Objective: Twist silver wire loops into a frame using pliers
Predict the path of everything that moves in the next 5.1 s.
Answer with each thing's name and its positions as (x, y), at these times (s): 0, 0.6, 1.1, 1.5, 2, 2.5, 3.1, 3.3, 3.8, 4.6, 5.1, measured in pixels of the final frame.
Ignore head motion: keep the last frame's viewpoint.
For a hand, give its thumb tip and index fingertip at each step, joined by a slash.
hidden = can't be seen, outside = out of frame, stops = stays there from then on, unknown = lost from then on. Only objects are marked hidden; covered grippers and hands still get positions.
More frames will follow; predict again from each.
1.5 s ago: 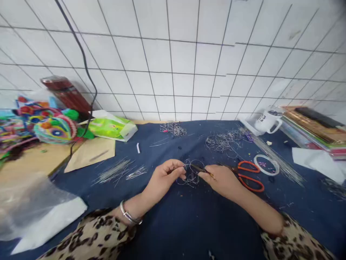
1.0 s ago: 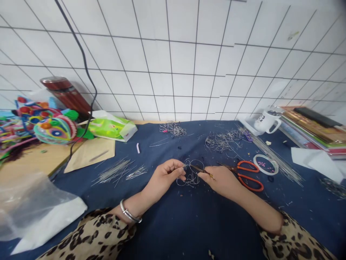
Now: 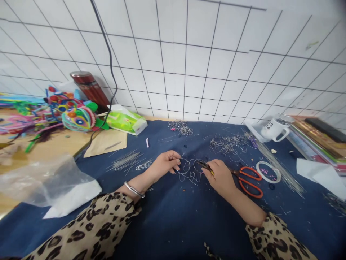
small pliers with yellow handles: (206, 166) (206, 166) (203, 167) (205, 166) (205, 166) (207, 165) (201, 162) (201, 161) (200, 164) (198, 162) (193, 163)
flower-shaped silver wire frame: (185, 167) (180, 161) (175, 166) (176, 163) (173, 165) (172, 169) (172, 170) (171, 171) (172, 172) stops
small U-shaped silver wire loop: hidden (191, 161) (191, 161) (191, 161) (191, 161) (191, 161) (191, 161) (191, 161) (191, 161) (189, 161) (184, 160)
left hand: (181, 161)/(181, 158) (174, 154)/(175, 150) (167, 159)/(173, 158) (167, 158)/(171, 160) (164, 159)/(169, 161) (168, 160)/(169, 163) (169, 160)/(168, 163) (168, 162)/(166, 164) (168, 167)/(166, 164) stops
right hand: (205, 168)/(206, 168) (204, 167)/(204, 167) (203, 169)/(202, 168) (204, 167)/(203, 167) (204, 168)/(204, 167) (204, 165)/(205, 166) (203, 160)/(206, 171) (201, 158)/(205, 170) (198, 161)/(205, 171) (198, 160)/(204, 169) (194, 163)/(198, 169)

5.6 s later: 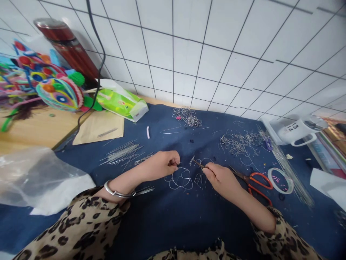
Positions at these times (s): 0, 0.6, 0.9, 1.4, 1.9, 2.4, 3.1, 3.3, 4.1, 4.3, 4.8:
small pliers with yellow handles: (203, 168) (204, 167) (205, 166) (207, 166) (209, 162) (208, 161) stops
flower-shaped silver wire frame: (181, 178) (183, 176) (184, 175) (187, 174) (198, 170) (192, 168) (191, 170) (191, 170) (191, 173) stops
left hand: (177, 168)/(177, 167) (180, 166)/(181, 168) (182, 165)/(182, 167) (186, 164)/(185, 164) (194, 161)/(192, 162) (189, 158)/(188, 160) (188, 157)/(188, 162) (189, 159)/(188, 162) stops
right hand: (205, 170)/(207, 175) (207, 170)/(208, 175) (208, 169)/(209, 175) (209, 167)/(211, 172) (211, 165)/(213, 168) (210, 164)/(211, 166) (209, 165)/(210, 167) (209, 165)/(211, 165) stops

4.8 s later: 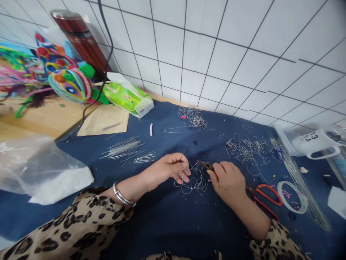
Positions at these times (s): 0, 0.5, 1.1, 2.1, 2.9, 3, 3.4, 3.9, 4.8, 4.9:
small pliers with yellow handles: (209, 166) (208, 167) (208, 167) (209, 167) (208, 166) (208, 166) (206, 167) (206, 167) (206, 171) (204, 174)
left hand: (190, 164)/(188, 168) (189, 165)/(189, 168) (191, 165)/(188, 169) (191, 170)/(189, 169) (190, 170)/(191, 169) (190, 171)/(192, 170) (190, 171)/(192, 172) (191, 168)/(192, 171) (187, 168)/(188, 170) (187, 168)/(187, 171)
right hand: (210, 172)/(214, 169) (210, 172)/(214, 169) (209, 173)/(215, 169) (210, 172)/(215, 170) (210, 171)/(214, 170) (209, 172)/(213, 170) (208, 172)/(212, 171) (208, 172)/(211, 171) (208, 177)/(210, 173) (207, 179)/(209, 174)

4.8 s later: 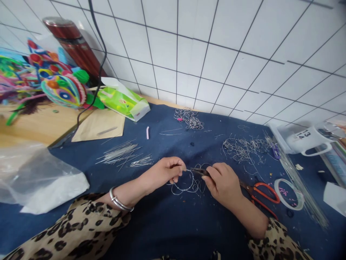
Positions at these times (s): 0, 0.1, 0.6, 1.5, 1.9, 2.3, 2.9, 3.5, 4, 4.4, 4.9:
small pliers with yellow handles: (203, 172) (201, 175) (199, 174) (198, 174) (198, 173) (197, 174) (196, 177) stops
flower-shaped silver wire frame: (184, 181) (184, 181) (183, 180) (183, 181) (183, 183) (183, 184) (181, 186) (180, 189) stops
left hand: (184, 170)/(184, 172) (184, 170)/(184, 172) (184, 168)/(183, 172) (184, 170)/(183, 174) (185, 171)/(184, 176) (184, 171)/(183, 177) (182, 174)/(183, 179) stops
right hand: (205, 177)/(207, 173) (204, 179)/(206, 174) (203, 180)/(205, 174) (202, 178)/(205, 173) (201, 180)/(205, 171) stops

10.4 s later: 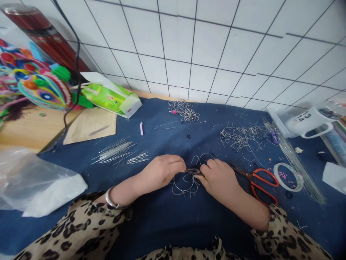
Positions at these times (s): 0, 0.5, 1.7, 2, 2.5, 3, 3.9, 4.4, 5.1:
small pliers with yellow handles: (196, 171) (197, 170) (197, 172) (196, 173) (197, 174) (197, 173) (201, 168) stops
left hand: (181, 168)/(185, 173) (182, 166)/(184, 170) (178, 175)/(186, 178) (177, 180)/(184, 181) (181, 185)/(188, 185) (179, 183)/(186, 184) (177, 168)/(181, 168) stops
right hand: (198, 175)/(205, 174) (200, 173)/(206, 171) (200, 176)/(207, 175) (201, 176)/(207, 176) (201, 177)/(207, 178) (201, 175)/(207, 175) (197, 173)/(201, 172) (200, 173)/(200, 172) (198, 175)/(197, 172)

